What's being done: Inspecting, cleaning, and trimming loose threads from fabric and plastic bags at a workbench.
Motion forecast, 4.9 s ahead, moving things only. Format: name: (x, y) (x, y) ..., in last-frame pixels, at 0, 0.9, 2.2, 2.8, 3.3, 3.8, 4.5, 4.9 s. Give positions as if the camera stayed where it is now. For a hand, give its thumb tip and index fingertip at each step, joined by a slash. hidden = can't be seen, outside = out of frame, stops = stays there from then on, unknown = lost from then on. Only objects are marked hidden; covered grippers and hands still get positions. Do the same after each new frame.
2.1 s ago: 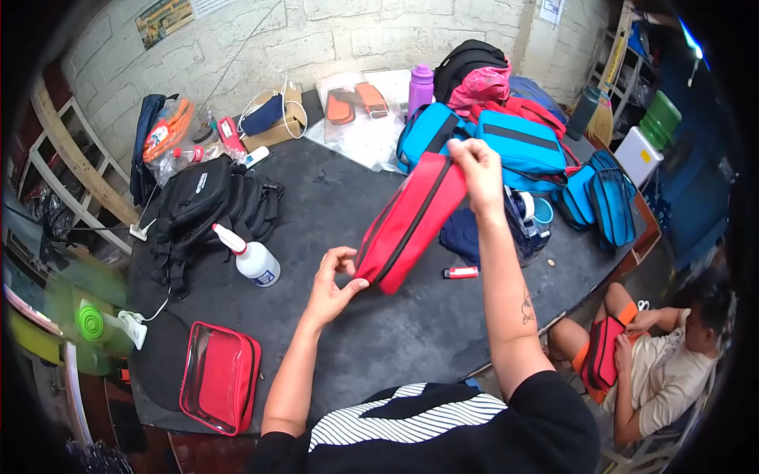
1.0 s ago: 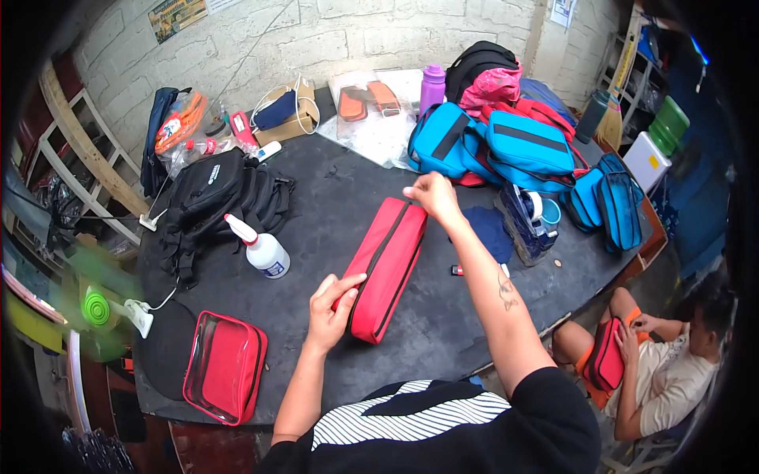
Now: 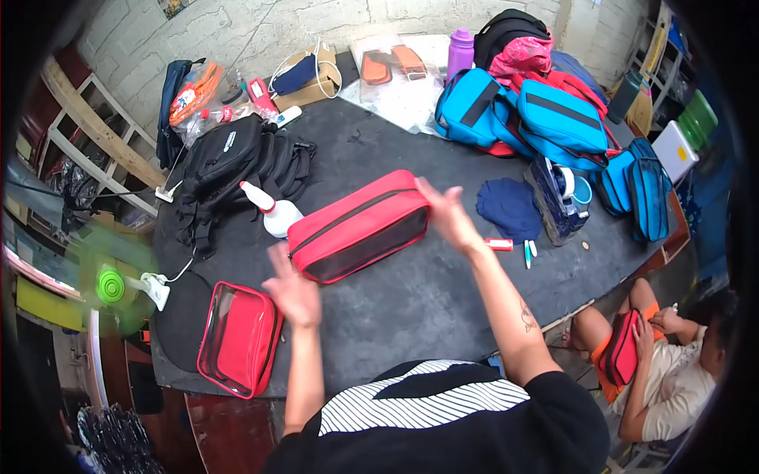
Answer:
red zip pouch with clear plastic panel: (358, 226) (388, 204) (397, 199) (400, 212) (399, 208) (402, 207) (397, 215) (398, 216)
left hand: (263, 280)/(279, 242) (365, 209)/(349, 197) (360, 244)/(337, 208) (319, 231)/(329, 222) (380, 251)/(376, 245) (403, 249)/(396, 237) (398, 256)/(396, 246) (395, 259)/(394, 249)
right hand: (452, 192)/(418, 181) (401, 197)/(424, 184) (477, 181)/(458, 171) (475, 196)/(458, 198) (435, 231)/(436, 220) (420, 244)/(418, 231) (415, 253)/(409, 244) (414, 253)/(408, 249)

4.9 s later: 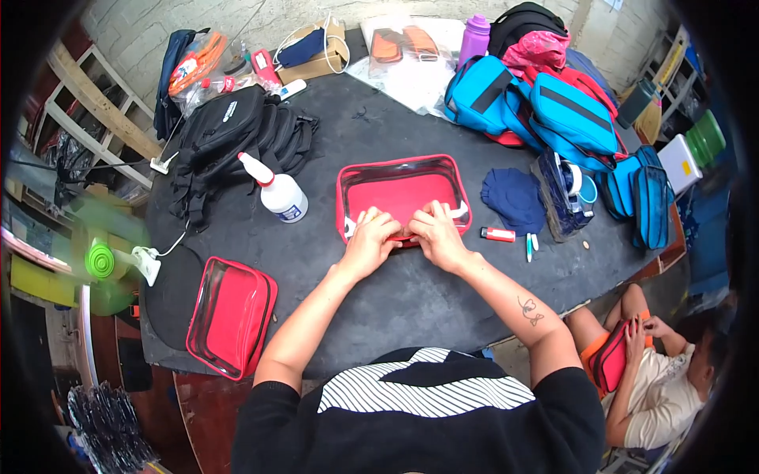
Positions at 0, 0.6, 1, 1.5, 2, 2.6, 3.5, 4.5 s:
red zip pouch with clear plastic panel: (403, 198) (403, 209) (394, 203) (396, 185) (397, 185) (395, 183) (208, 309) (208, 315)
left hand: (397, 243)/(397, 231) (399, 263)/(397, 246) (344, 235)/(335, 208) (337, 221)/(309, 193) (314, 225)/(293, 185) (359, 217)/(336, 176) (175, 359)/(181, 345) (413, 284)/(401, 253)
right hand: (417, 237)/(411, 233) (429, 260)/(421, 241) (452, 217)/(455, 189) (461, 198)/(468, 173) (511, 179)/(482, 167) (471, 235)/(473, 237) (479, 234)/(477, 236) (481, 151)/(485, 146)

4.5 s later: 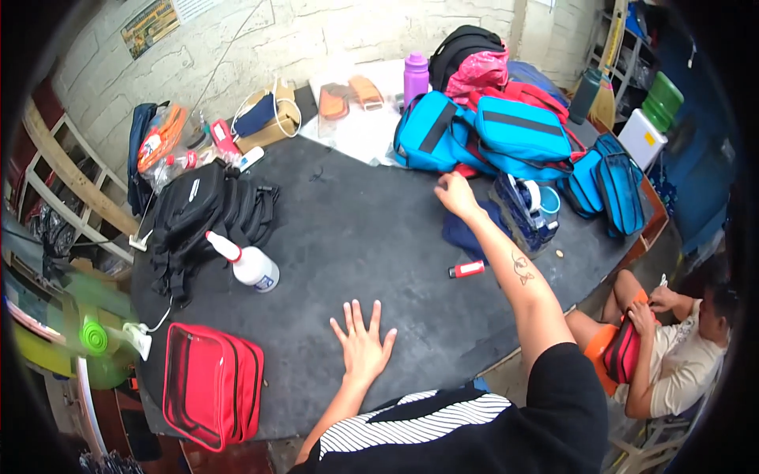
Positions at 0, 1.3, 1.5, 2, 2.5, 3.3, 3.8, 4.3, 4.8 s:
red zip pouch with clear plastic panel: hidden (352, 280) (361, 293) (343, 294) (346, 288) (355, 292) (355, 292) (354, 291) (362, 292)
navy blue cloth: (463, 233) (463, 233) (463, 233) (463, 233) (476, 227) (412, 271) (415, 269) (430, 242) (473, 232)
left hand: (392, 331)/(375, 304) (288, 324)/(264, 314) (286, 350)/(263, 342) (379, 304)/(375, 282) (389, 307)/(370, 269) (396, 309)/(356, 267) unknown
right hand: (438, 190)/(441, 183) (445, 151)/(446, 150) (479, 189)/(480, 186) (456, 210)/(452, 205) (477, 229)/(481, 216) (395, 294)/(381, 277) (400, 274)/(393, 250) (418, 237)/(419, 221) (485, 210)/(482, 202)

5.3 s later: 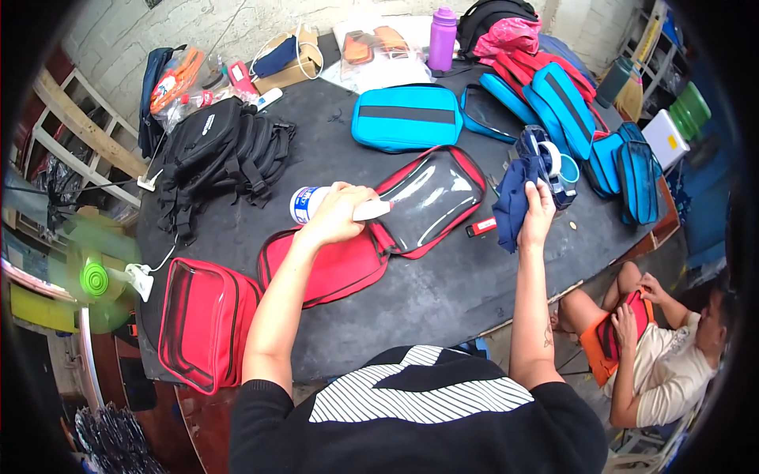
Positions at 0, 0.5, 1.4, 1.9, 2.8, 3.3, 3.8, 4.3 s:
red zip pouch with clear plastic panel: (379, 233) (374, 230) (370, 236) (370, 235) (377, 237) (445, 179) (433, 214) (426, 210)
navy blue cloth: (515, 201) (413, 210) (419, 224) (418, 222) (465, 233) (597, 172) (412, 189) (452, 247)
white spray bottle: (318, 205) (298, 173) stops
left hand: (357, 224)/(376, 205) (378, 216)/(365, 182) (376, 231)/(366, 199) (375, 237)/(366, 202) (437, 260)/(428, 229) (408, 220)/(412, 221) (393, 235)/(396, 241) (378, 227)/(372, 228)
right hand: (530, 183)/(529, 176) (408, 204)/(402, 187) (395, 244)/(386, 225) (394, 237)/(395, 208) (473, 246)/(472, 228) (603, 156)/(612, 150) (386, 198)/(389, 172) (443, 263)/(431, 243)

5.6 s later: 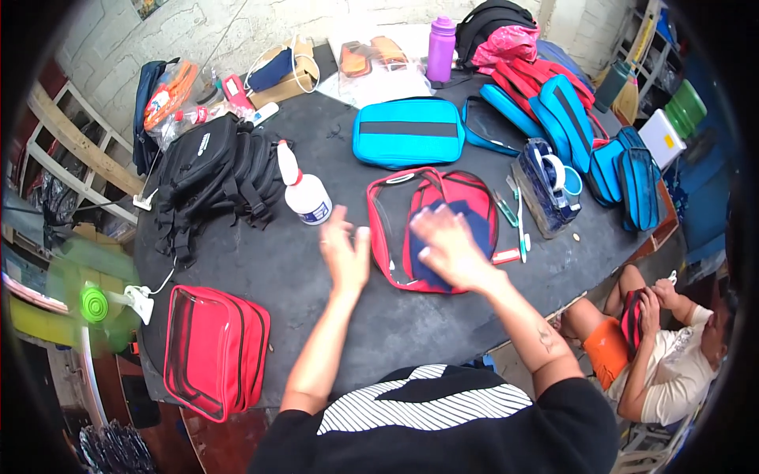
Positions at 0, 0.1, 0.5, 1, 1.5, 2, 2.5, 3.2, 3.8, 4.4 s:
red zip pouch with clear plastic panel: (429, 228) (428, 229) (424, 226) (421, 222) (419, 220) (424, 223) (425, 224) (421, 227) (386, 270) (381, 272)
navy blue cloth: (451, 243) (430, 250) (418, 230) (417, 232) (408, 218) (404, 202) (423, 266) (416, 260) (493, 178) (488, 177)
left hand: (365, 230)/(342, 211) (385, 242)/(368, 221) (374, 241)/(360, 217) (375, 246)/(364, 221) (374, 244)/(363, 219) (374, 245)/(366, 220) (371, 245)/(362, 218) (364, 242)/(355, 218) (310, 269)/(307, 245) (439, 239)/(436, 237)
right hand: (426, 255)/(420, 220) (404, 271)/(399, 237) (384, 233)/(400, 201) (386, 244)/(384, 215) (380, 228)/(373, 208) (381, 214)/(371, 190) (396, 281)/(396, 253) (399, 291)/(383, 267) (479, 177)/(478, 149) (503, 219)/(505, 212)

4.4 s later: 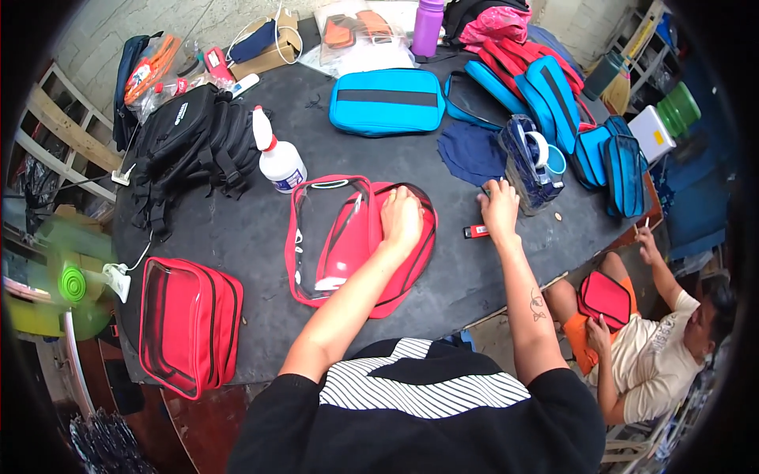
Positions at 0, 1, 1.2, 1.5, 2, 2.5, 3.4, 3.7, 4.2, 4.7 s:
green thread snips: hidden (453, 209) (458, 200) (458, 196) (453, 190) (453, 204) (452, 227) stops
left hand: (419, 212)/(416, 210) (409, 195)/(409, 198) (421, 204)/(421, 206) (432, 210)/(430, 210) (427, 209)/(425, 206) (428, 207)/(426, 207) (413, 189)/(414, 192) (423, 219)/(423, 219) (428, 232)/(427, 231) (428, 225)/(425, 225)
right hand: (484, 196)/(487, 188) (454, 214)/(459, 196) (442, 216)/(461, 197) (444, 211)/(458, 202) (455, 200)/(460, 185) (450, 208)/(449, 205) (438, 234)/(462, 220) (447, 231)/(463, 220) (444, 235)/(445, 223) (447, 236)/(449, 225)

